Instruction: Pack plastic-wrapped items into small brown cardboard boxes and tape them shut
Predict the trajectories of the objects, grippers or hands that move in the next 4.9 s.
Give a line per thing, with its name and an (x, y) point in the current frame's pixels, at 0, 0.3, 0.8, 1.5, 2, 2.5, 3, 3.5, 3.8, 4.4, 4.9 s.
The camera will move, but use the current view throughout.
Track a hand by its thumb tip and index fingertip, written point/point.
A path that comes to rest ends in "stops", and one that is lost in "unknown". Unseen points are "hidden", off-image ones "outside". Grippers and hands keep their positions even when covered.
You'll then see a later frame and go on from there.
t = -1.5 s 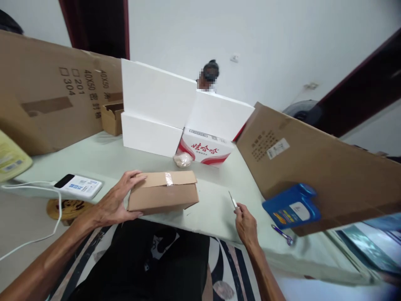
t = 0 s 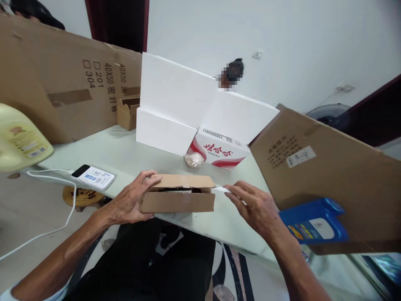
white-handled knife: (226, 191) (227, 205) (233, 211) stops
strip of clear tape: (186, 181) (186, 181) (186, 181) (186, 181) (189, 181) (186, 181) (190, 183) (183, 183) (182, 185) (179, 186) (183, 187)
left hand: (152, 211)/(162, 179) (155, 211)/(161, 178) (162, 192)/(170, 178) (183, 190)/(185, 194) (182, 186)/(181, 193) (178, 185)/(178, 194) (181, 193)/(178, 201) (186, 181)/(177, 182) (183, 183)/(176, 185) (179, 185)/(178, 180) (177, 192)/(178, 196)
right hand: (227, 191)/(223, 189) (229, 202)/(225, 202) (203, 194)/(199, 186) (197, 194)/(194, 184) (193, 193)/(190, 186) (192, 193)/(189, 185) (192, 195)/(190, 186) (192, 199)/(190, 189) (191, 202)/(189, 191) stops

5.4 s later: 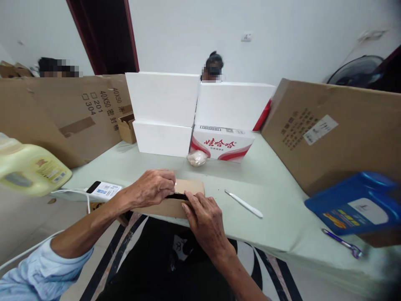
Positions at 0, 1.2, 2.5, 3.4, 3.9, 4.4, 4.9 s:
strip of clear tape: (175, 185) (192, 150) hidden hidden hidden hidden hidden
left hand: (174, 188)/(171, 198) (192, 148)/(188, 150) (204, 148)/(212, 147) (143, 190)/(157, 187) (151, 203)/(158, 194) (140, 218)/(142, 181) (159, 181)/(139, 159)
right hand: (186, 201)/(183, 191) (186, 209)/(183, 198) (187, 203)/(184, 194) (189, 215)/(185, 216) (183, 225)/(184, 212) (202, 203)/(208, 190) (197, 217)/(204, 200)

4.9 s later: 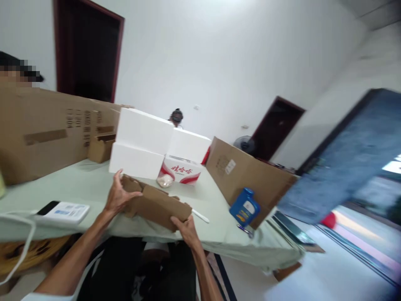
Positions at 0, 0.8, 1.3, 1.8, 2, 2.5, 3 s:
small brown cardboard box: (155, 205) (208, 194) (218, 196) (214, 184) (211, 179) (205, 172) (207, 173)
left hand: (143, 191)/(124, 173) (131, 206)/(128, 199) (125, 213)/(125, 213) stops
right hand: (172, 215)/(176, 205) (211, 217)/(207, 222) (218, 209)/(220, 212) (212, 196)/(216, 195) (210, 191)/(213, 190) (203, 183)/(206, 182) (204, 186)/(208, 183)

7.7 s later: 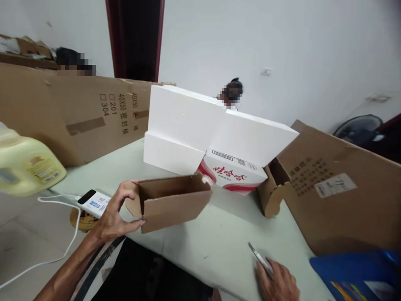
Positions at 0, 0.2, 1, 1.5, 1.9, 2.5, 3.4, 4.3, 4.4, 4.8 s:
small brown cardboard box: (172, 201) (185, 221) (186, 236) (184, 230) (181, 221) (183, 222) (181, 227) stops
white-handled knife: (263, 263) (263, 263) (263, 263) (263, 263) (263, 263) (257, 254) (198, 227) (222, 234) (250, 229) (241, 249)
left hand: (142, 214)/(134, 198) (152, 233)/(150, 218) (136, 247)/(162, 223) (143, 251)/(155, 195) (148, 238)/(161, 201) (154, 239)/(166, 215) (153, 250)/(165, 223) (149, 251)/(164, 226) (149, 250)/(164, 224) (146, 245)/(164, 220)
right hand: (260, 261)/(261, 258) (221, 251)/(233, 225) (213, 230)/(203, 234) (222, 240)/(205, 245) (221, 227)/(215, 224) (257, 251)/(254, 252) (206, 224)/(209, 230) (228, 233)/(221, 229) (242, 232)/(236, 224) (237, 234)/(233, 222)

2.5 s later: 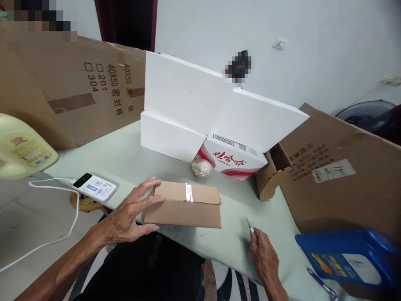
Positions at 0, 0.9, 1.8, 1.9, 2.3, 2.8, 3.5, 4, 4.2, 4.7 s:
white-handled knife: (253, 233) (201, 213) (223, 217) (250, 212) (237, 228) stops
strip of clear tape: (189, 193) (189, 193) (189, 193) (189, 193) (189, 193) (189, 193) (189, 193) (186, 200) stops
left hand: (154, 221)/(166, 199) (153, 231)/(165, 207) (149, 232)/(163, 209) (149, 231)/(164, 208) (147, 227)/(163, 204) (163, 216)/(167, 204) (177, 203)/(179, 211) (179, 206)/(178, 215) (179, 208)/(178, 217) (174, 199)/(179, 206)
right hand: (251, 230)/(248, 230) (207, 208)/(209, 213) (228, 216)/(222, 212) (241, 214)/(235, 207) (235, 216)/(232, 205) (189, 222)/(197, 204) (180, 226)/(191, 208) stops

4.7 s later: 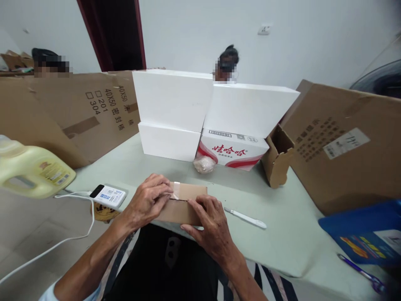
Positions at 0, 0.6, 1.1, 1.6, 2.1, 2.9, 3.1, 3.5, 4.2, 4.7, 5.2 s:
small brown cardboard box: (177, 203) (171, 211) (170, 202) (171, 204) (174, 199) (171, 203) (172, 203) (176, 198) (176, 195) stops
strip of clear tape: (176, 191) (177, 197) (175, 190) (178, 187) (179, 185) (175, 175) (178, 173) (185, 181) (185, 184) (191, 187) hidden
left hand: (170, 193)/(175, 198) (169, 201)/(170, 203) (170, 195)/(170, 197) (173, 189)/(173, 197) (176, 190)/(174, 196) (175, 173)/(172, 178) (176, 168)/(173, 174) (180, 174)/(180, 182) (185, 179)/(180, 188) (187, 197)/(181, 190) (187, 198)/(181, 193)
right hand: (181, 220)/(188, 202) (185, 223)/(186, 208) (184, 214)/(181, 207) (181, 220)/(178, 202) (183, 211)/(183, 194) (187, 216)/(183, 206) (185, 217)/(183, 204) (179, 211)/(186, 186) (187, 187)/(186, 189) (197, 188)/(196, 193) (210, 162)/(207, 166)

